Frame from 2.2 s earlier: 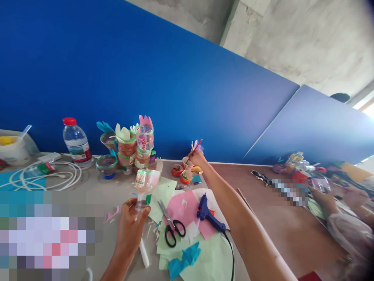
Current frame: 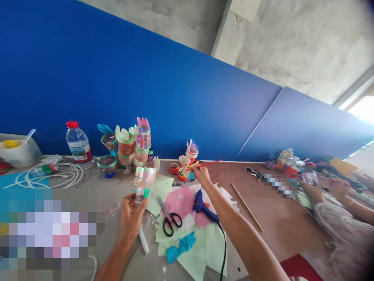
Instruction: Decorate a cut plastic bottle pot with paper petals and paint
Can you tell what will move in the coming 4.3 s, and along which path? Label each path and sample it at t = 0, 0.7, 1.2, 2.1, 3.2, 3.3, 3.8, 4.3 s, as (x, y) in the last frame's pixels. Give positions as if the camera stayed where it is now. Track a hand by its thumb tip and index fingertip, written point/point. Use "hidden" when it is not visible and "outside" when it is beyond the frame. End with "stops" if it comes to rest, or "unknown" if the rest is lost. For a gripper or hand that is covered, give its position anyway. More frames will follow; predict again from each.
red paintbrush: (202, 163) (193, 198) (189, 199) (189, 196) (191, 202) (190, 202) (188, 200) (189, 197)
left hand: (147, 197)/(137, 195) (141, 196)/(140, 196) (146, 197)/(141, 194) (140, 194)/(145, 194) (147, 203)/(134, 197) (148, 204)/(134, 197) (145, 201)/(130, 195) (141, 197)/(137, 195)
right hand: (193, 167)/(193, 171) (183, 195)/(179, 194) (178, 196)/(174, 196) (180, 192)/(177, 192) (178, 198)/(173, 198) (178, 199)/(173, 198) (178, 196)/(174, 196) (180, 192)/(178, 193)

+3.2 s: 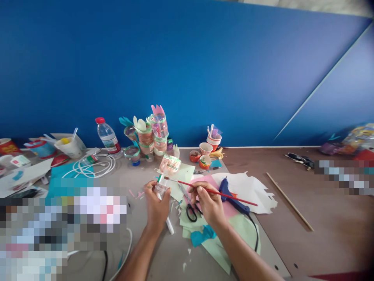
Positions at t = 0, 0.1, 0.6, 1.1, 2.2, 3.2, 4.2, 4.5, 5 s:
cut clear plastic bottle pot: (167, 171) (167, 172) (162, 169) (165, 167) (166, 167) (169, 170) (167, 165) (167, 165) (162, 165)
red paintbrush: (213, 192) (213, 192) (210, 189) (212, 186) (212, 188) (216, 190) (216, 187) (214, 187) (215, 184)
left hand: (169, 190)/(156, 183) (169, 190)/(156, 184) (166, 187)/(152, 182) (162, 184)/(158, 181) (163, 184)/(158, 182) (168, 190)/(160, 184) (166, 185)/(160, 180) (164, 184)/(162, 181) (156, 182)/(162, 181)
right hand: (199, 187)/(194, 187) (198, 187)/(193, 187) (199, 184)/(194, 184) (201, 181)/(198, 182) (203, 185)/(200, 184) (200, 184)/(196, 184) (203, 182)/(199, 181) (204, 182)/(200, 181) (207, 180)/(203, 179)

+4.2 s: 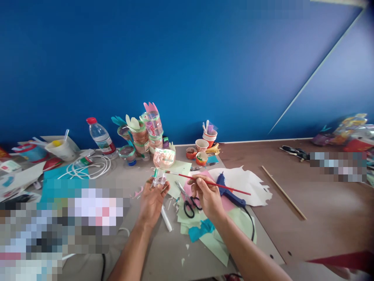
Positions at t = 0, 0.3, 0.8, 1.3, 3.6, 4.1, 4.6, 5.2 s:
cut clear plastic bottle pot: (162, 164) (162, 164) (158, 163) (155, 165) (153, 166) (148, 166) (151, 165) (154, 167)
red paintbrush: (210, 183) (208, 183) (210, 180) (213, 180) (221, 140) stops
left hand: (162, 183)/(156, 179) (159, 183)/(158, 179) (152, 181)/(158, 180) (148, 182)/(156, 179) (146, 183)/(152, 181) (147, 181)/(152, 180) (151, 181)/(155, 177) (158, 186)/(160, 181)
right hand: (198, 179)/(195, 178) (199, 178)/(195, 178) (203, 176)/(199, 175) (204, 175)/(199, 171) (211, 144)/(211, 145) (195, 184)/(191, 182) (213, 182)/(208, 181) (229, 190)/(225, 183)

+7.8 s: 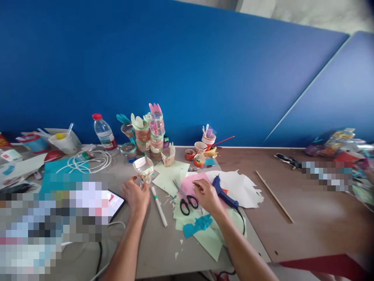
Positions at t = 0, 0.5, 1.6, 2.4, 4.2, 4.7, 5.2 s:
pale green paper sheet: (171, 176) (171, 176) (171, 176) (171, 176) (181, 163) (171, 176) (176, 173)
small pot with pale paper petals: (168, 155) (168, 155) (176, 154) (178, 145) (171, 145) stops
left hand: (144, 181)/(136, 177) (145, 185)/(146, 181) (169, 187)/(172, 184) (169, 188)/(173, 186) (166, 182)/(161, 172) (169, 183)/(170, 181) (169, 184)/(168, 176)
right hand: (195, 185)/(191, 185) (194, 177)/(194, 172) (189, 158)/(188, 150) (180, 144)/(181, 144) (189, 146)/(184, 150) (179, 155)/(169, 149) (186, 206)/(187, 202)

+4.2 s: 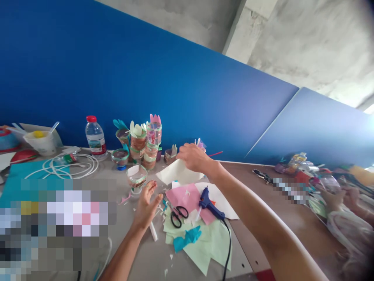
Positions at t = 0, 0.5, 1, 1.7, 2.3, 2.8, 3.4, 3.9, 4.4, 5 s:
black-handled scissors: (176, 212) (176, 212) (176, 214) (205, 224) (191, 243) (180, 231) (178, 217) (176, 214) stops
pale green paper sheet: (178, 173) (168, 185) (171, 183) (167, 179) (173, 184) (158, 187) (171, 185) (174, 186) stops
left hand: (160, 192)/(155, 181) (163, 193)/(163, 191) (163, 194)/(162, 186) (162, 193)/(159, 184) (166, 195)/(162, 187) (163, 193)/(159, 188) (165, 195)/(163, 203) (167, 195)/(166, 200) (166, 194)/(163, 196) (164, 192)/(160, 191)
right hand: (185, 157)/(180, 161) (178, 165)/(168, 159) (178, 217)/(178, 214) (210, 231)/(199, 222) (193, 260)/(183, 247) (177, 237)/(174, 230) (176, 217)/(171, 218) (174, 215)/(166, 216) (171, 217)/(167, 216) (167, 220)/(167, 218)

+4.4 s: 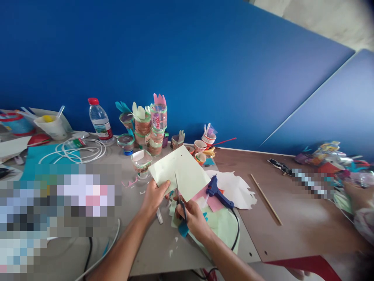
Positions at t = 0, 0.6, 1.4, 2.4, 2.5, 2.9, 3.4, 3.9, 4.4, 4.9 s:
black-handled scissors: (180, 200) (179, 201) (180, 199) (190, 200) (190, 199) (192, 200) (190, 193) (186, 194) (187, 194) (183, 193)
pale green paper sheet: (179, 173) (181, 174) (179, 173) (172, 182) (171, 182) (171, 186) (172, 181) (174, 182) (177, 181) (182, 174)
right hand: (175, 204)/(171, 202) (172, 207)/(172, 203) (175, 204)/(175, 201) (196, 205)/(186, 204) (196, 205)/(186, 204) (200, 206)/(188, 206) (197, 199)/(184, 197) (191, 201)/(180, 198) (190, 200)/(182, 196) (180, 199)/(176, 194)

